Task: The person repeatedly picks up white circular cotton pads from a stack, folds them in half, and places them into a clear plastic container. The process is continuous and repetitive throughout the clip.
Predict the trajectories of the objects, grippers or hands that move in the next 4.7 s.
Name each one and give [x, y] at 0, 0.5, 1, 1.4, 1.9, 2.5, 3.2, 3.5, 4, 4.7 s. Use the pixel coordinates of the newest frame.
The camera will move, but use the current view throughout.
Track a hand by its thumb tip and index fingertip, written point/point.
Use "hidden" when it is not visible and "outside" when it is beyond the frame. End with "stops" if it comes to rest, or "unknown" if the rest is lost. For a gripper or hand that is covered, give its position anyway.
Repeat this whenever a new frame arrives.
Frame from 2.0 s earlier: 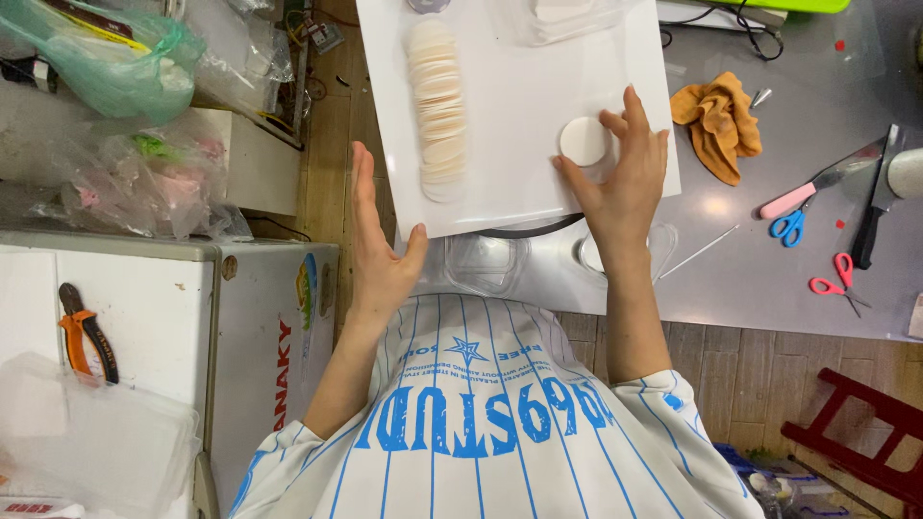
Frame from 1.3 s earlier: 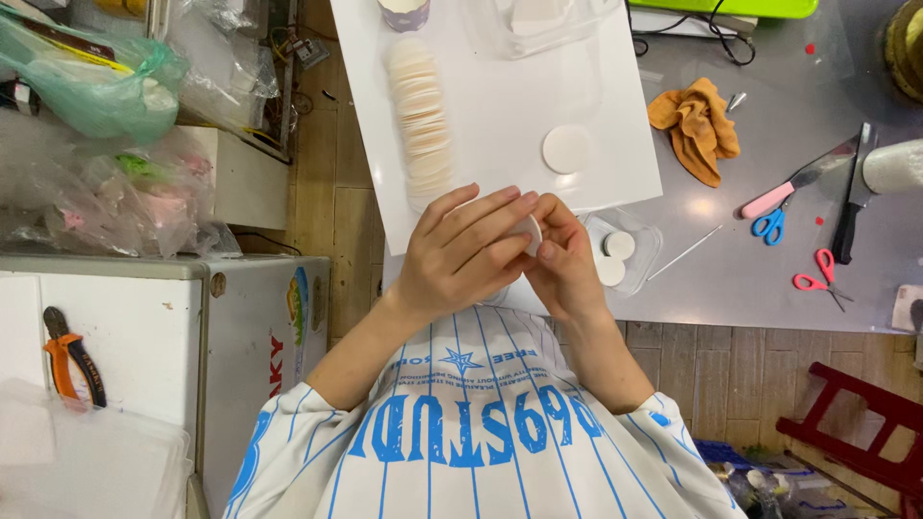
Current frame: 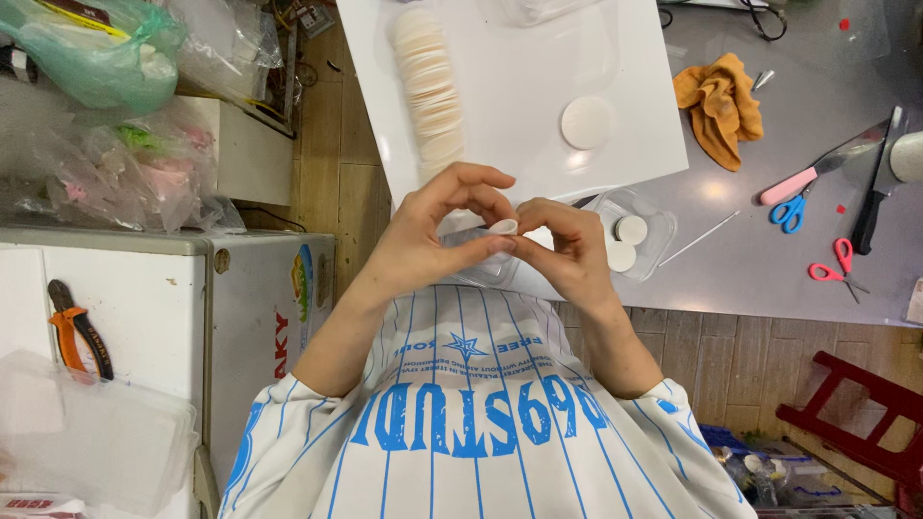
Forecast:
white round pad: [502, 228] [482, 212] [476, 214] [477, 197] [497, 72] stops
white round pad: [587, 123] [587, 123] [587, 123] [587, 123] [587, 123] [593, 114] [533, 228] [531, 230] [522, 213] [496, 234]
left hand: [504, 239]/[501, 184] [486, 213]/[466, 191] [472, 216]/[439, 201] [454, 208]/[417, 184] [441, 230]/[420, 209] [453, 247]/[443, 242] [533, 236]/[519, 234] [519, 242]/[509, 225] [498, 217]/[476, 197] [493, 239]/[504, 199]
right hand: [507, 244]/[513, 237] [495, 217]/[506, 213] [495, 214]/[508, 209] [496, 199]/[496, 190] [544, 54]/[572, 42] [577, 142]/[613, 83] [554, 243]/[538, 207] [538, 251]/[531, 212] [517, 230]/[518, 221] [495, 245]/[510, 252]

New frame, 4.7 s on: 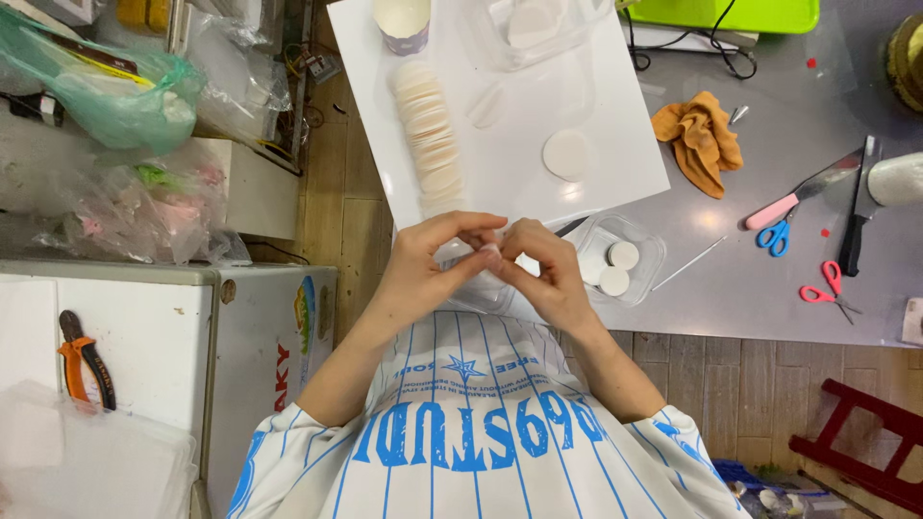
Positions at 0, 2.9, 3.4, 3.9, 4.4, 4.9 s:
white round pad: [490, 251] [435, 176] [498, 173] [535, 195] [550, 224] [573, 259]
right hand: [491, 264]/[505, 270] [486, 203]/[491, 192] [535, 200]/[539, 192] [553, 216]/[553, 207] [545, 242]/[544, 228] [538, 268]/[544, 255]

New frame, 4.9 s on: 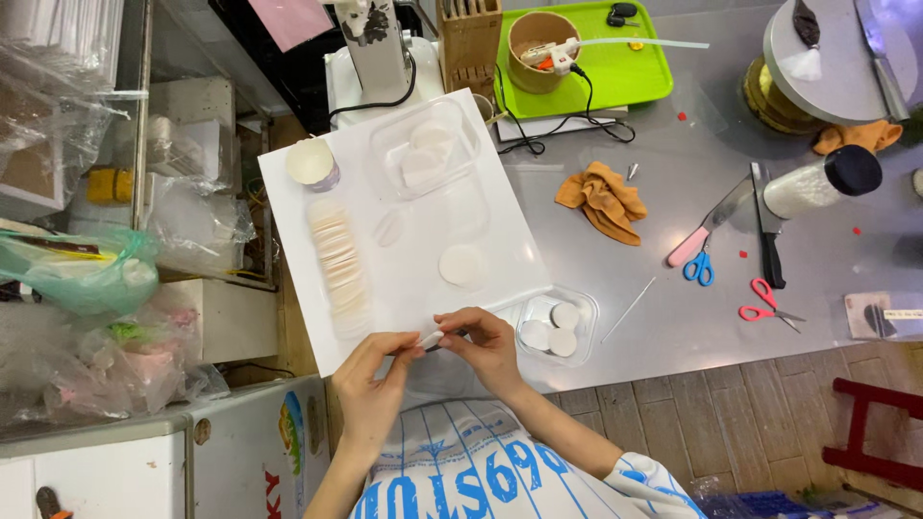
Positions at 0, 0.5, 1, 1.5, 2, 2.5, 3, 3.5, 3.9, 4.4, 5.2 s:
white round pad: [431, 339] [393, 372] [397, 327] [317, 252] [303, 245] stops
white round pad: [463, 265] [463, 265] [463, 265] [463, 265] [444, 264] [445, 268] [437, 331] [428, 319] [425, 316] [422, 325] [398, 340]
white square board: [401, 228] [401, 228] [401, 228] [391, 216] [377, 213] [322, 231] stops
left hand: [414, 349]/[410, 336] [407, 365]/[398, 363] [392, 375]/[383, 366] [401, 365]/[398, 347] [409, 366]/[406, 343] [397, 364]/[385, 345] [407, 347]/[393, 344] [387, 341]/[367, 325] [379, 331]/[359, 320] [382, 341]/[365, 312] [372, 343]/[370, 331]
right hand: [444, 343]/[445, 330] [429, 361]/[424, 352] [457, 309]/[461, 302] [391, 248]/[383, 246] [423, 291]/[417, 237] [420, 301]/[430, 260] [436, 343]/[432, 323] [424, 337]/[420, 316] [413, 332]/[411, 316] [411, 333]/[407, 328] [382, 350]/[383, 342]

